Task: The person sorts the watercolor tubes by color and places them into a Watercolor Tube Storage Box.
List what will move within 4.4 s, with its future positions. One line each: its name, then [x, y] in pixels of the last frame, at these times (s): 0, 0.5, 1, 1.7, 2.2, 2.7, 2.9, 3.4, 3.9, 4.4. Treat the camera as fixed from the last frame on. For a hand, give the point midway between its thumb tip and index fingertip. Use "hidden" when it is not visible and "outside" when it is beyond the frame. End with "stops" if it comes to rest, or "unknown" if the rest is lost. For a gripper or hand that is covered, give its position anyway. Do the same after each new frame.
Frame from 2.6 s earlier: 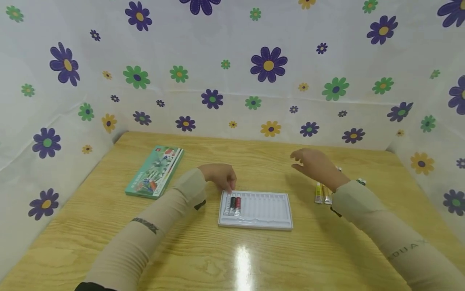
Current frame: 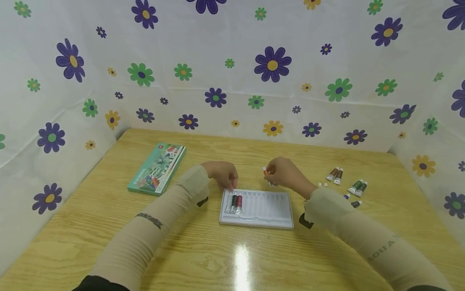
orange paint tube: [267, 174] [249, 193] [244, 199] stops
right hand: [257, 174] [239, 190] [236, 193] [237, 193] [235, 199] [235, 198] [239, 194] [290, 174] [307, 189] [306, 187]

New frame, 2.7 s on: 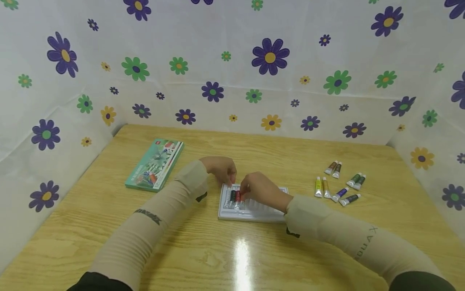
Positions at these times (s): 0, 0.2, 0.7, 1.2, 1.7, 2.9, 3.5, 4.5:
lemon yellow paint tube: [318, 187] [318, 187] [318, 187] [320, 188] [317, 187] hidden hidden [247, 198]
right hand: [233, 194] [237, 189] [289, 169] [305, 183] [304, 182] [239, 193] [237, 197] [238, 193]

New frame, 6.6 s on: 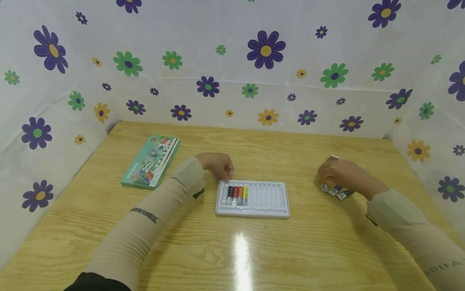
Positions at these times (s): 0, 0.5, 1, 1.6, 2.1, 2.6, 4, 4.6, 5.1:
yellow ochre paint tube: [323, 184] [321, 183] [320, 182] [295, 174] [255, 189] [249, 195] stops
right hand: [310, 177] [307, 180] [307, 179] [284, 171] [246, 188] [239, 193] stops

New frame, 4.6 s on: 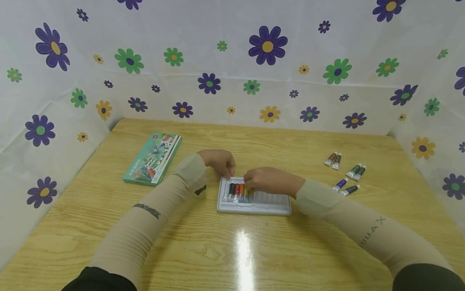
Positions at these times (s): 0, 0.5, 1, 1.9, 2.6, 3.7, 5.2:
dark brown paint tube: [337, 161] [337, 161] [337, 161] [337, 161] [337, 162] [337, 162] [256, 193]
right hand: [241, 190] [242, 189] [249, 179] [319, 159] [322, 163] [322, 166] [245, 191]

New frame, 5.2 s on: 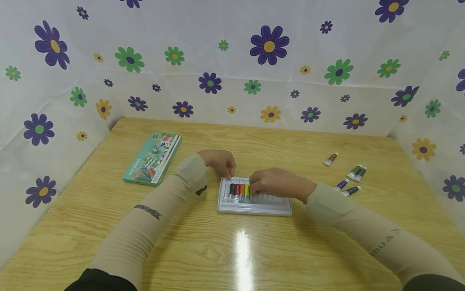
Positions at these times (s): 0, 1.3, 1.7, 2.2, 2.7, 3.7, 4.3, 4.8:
right hand: [245, 192] [245, 187] [245, 188] [259, 174] [296, 156] [244, 195] [241, 196] [240, 198]

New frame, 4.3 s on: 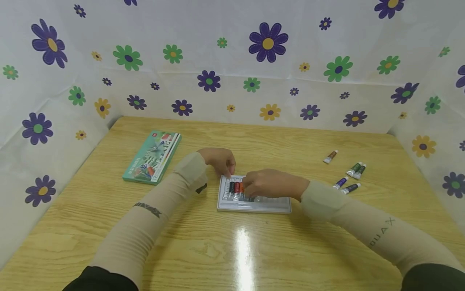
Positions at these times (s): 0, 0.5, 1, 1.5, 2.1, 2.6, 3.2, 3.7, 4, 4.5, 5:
reddish brown paint tube: [331, 156] [331, 156] [331, 156] [331, 156] [329, 156] [326, 155] [285, 166] [261, 189] stops
right hand: [240, 195] [240, 196] [243, 190] [291, 149] [313, 157] [312, 158] [274, 167] [253, 186] [250, 187] [249, 190] [252, 184]

